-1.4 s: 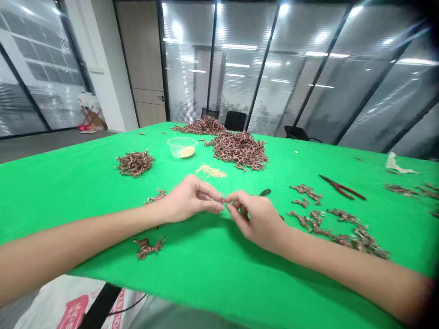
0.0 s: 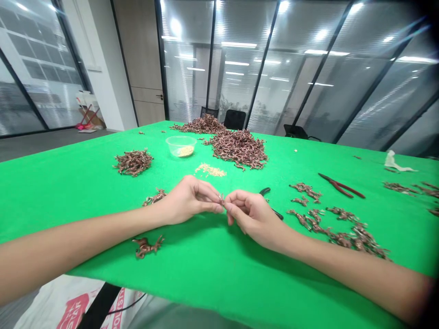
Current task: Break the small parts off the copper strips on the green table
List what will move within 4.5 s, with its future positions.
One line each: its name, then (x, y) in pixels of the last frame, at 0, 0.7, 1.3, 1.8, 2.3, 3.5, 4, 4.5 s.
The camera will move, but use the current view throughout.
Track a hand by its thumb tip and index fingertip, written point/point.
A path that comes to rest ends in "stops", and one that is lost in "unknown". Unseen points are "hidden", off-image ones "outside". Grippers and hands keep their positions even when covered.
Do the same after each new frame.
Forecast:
left hand: (224, 213)/(224, 209) (223, 213)/(227, 212) (218, 210)/(225, 211) (220, 218)/(229, 217) (224, 210)/(227, 207) (225, 213)/(228, 213) (225, 216)/(229, 216) (226, 208)/(226, 207)
right hand: (222, 205)/(223, 212) (223, 207)/(225, 216) (218, 208)/(225, 214) (222, 209)/(229, 219) (221, 206)/(226, 211) (229, 209)/(229, 213) (230, 210)/(229, 215) (228, 207)/(231, 213)

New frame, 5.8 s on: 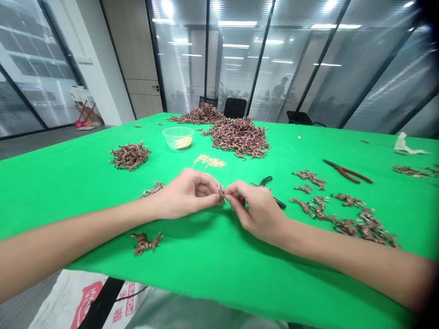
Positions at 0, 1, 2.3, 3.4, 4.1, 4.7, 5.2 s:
small copper-colored animal-shaped piece: (222, 194) (221, 193) (224, 190) (219, 185) (213, 182) (218, 192) (221, 205)
left hand: (225, 200)/(221, 202) (227, 208)/(218, 201) (224, 202)/(226, 194) (224, 197)/(223, 190) (220, 187)/(216, 185) (220, 199)/(219, 197) (214, 196)/(216, 198)
right hand: (229, 197)/(228, 202) (229, 198)/(227, 201) (229, 195)/(228, 198) (232, 195)/(228, 198) (222, 242)/(233, 234) (211, 297)/(225, 303) (212, 294)/(221, 302)

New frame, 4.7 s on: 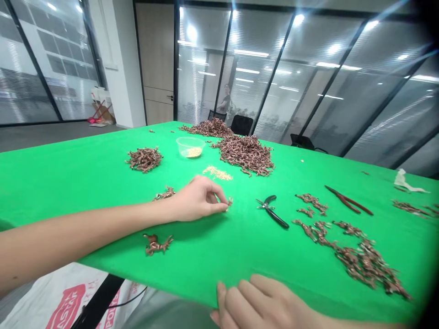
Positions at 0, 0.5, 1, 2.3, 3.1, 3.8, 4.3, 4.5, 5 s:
small copper-colored animal-shaped piece: (228, 204) (232, 217) stops
left hand: (229, 211)/(228, 209) (224, 207)/(225, 209) (230, 214)/(236, 213) (230, 210)/(233, 212) (229, 211)/(232, 212) (235, 211)/(237, 212) (238, 210)/(240, 205) (238, 214)/(240, 208) (241, 214)/(238, 212)
right hand: (216, 306)/(229, 315) (223, 300)/(228, 311) (233, 207)/(233, 218) (237, 206)/(242, 228) (235, 205)/(241, 227) (235, 206)/(230, 213) (236, 205)/(235, 217) (236, 204)/(239, 219) (236, 204)/(240, 223)

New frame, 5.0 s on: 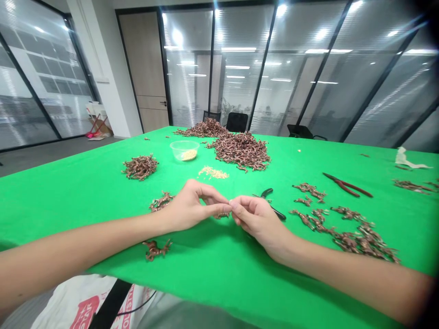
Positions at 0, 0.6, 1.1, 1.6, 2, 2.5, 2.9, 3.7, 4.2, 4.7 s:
small copper-colored animal-shaped piece: (222, 215) (222, 215) (222, 215) (222, 215) (222, 215) (225, 212) (226, 210) (227, 199) stops
left hand: (233, 211)/(232, 208) (224, 208)/(226, 208) (224, 206)/(222, 206) (225, 206)/(222, 210) (228, 208)/(224, 214) (221, 210)/(225, 207) (223, 214)/(227, 214) (229, 210)/(230, 202) stops
right hand: (227, 201)/(234, 219) (227, 201)/(234, 217) (226, 204)/(229, 215) (225, 207)/(227, 219) (224, 210)/(227, 223) (230, 205)/(235, 213) (231, 203)/(235, 213) (233, 209)/(233, 216) stops

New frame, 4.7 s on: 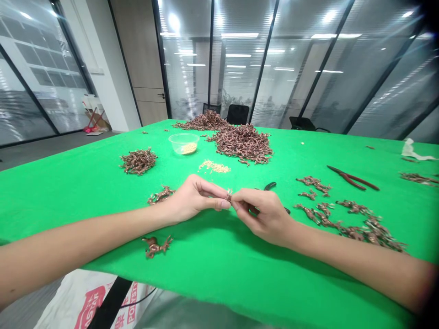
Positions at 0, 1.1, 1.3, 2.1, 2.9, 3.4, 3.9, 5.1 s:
small copper-colored animal-shaped piece: (229, 196) (229, 197) (230, 202) (233, 210) (234, 217) (231, 215) (228, 214) (229, 210)
left hand: (231, 209)/(233, 200) (232, 208)/(233, 202) (232, 211)/(234, 208) (234, 216)/(235, 216) (226, 220)/(230, 222) (225, 220)/(229, 223) (234, 220)/(233, 223) (225, 220)/(221, 221)
right hand: (236, 206)/(236, 214) (230, 203)/(232, 211) (229, 205)/(234, 213) (235, 199)/(238, 207) (233, 200)/(236, 212) (235, 202)/(236, 211) (234, 214)/(229, 221) (231, 207)/(230, 213)

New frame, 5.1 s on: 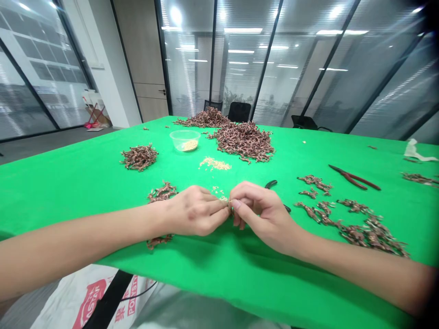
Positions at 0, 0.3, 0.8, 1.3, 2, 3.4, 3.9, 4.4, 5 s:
small copper-colored animal-shaped piece: (230, 207) (229, 205) (229, 207) (228, 206) (230, 202) (224, 197) (224, 204) (225, 207) (222, 203)
left hand: (226, 216)/(221, 218) (228, 214)/(219, 217) (228, 215)/(223, 220) (228, 216)/(222, 223) (223, 211)/(221, 213) (226, 202)/(221, 213) (221, 209)/(218, 207) (224, 210)/(220, 209) (225, 206)/(222, 202)
right hand: (232, 203)/(232, 209) (233, 204)/(231, 211) (232, 205)/(231, 210) (229, 207)/(226, 211) (232, 195)/(232, 203) (233, 199)/(229, 204) (234, 194)/(234, 200) (234, 194)/(234, 202) (237, 196)/(237, 203)

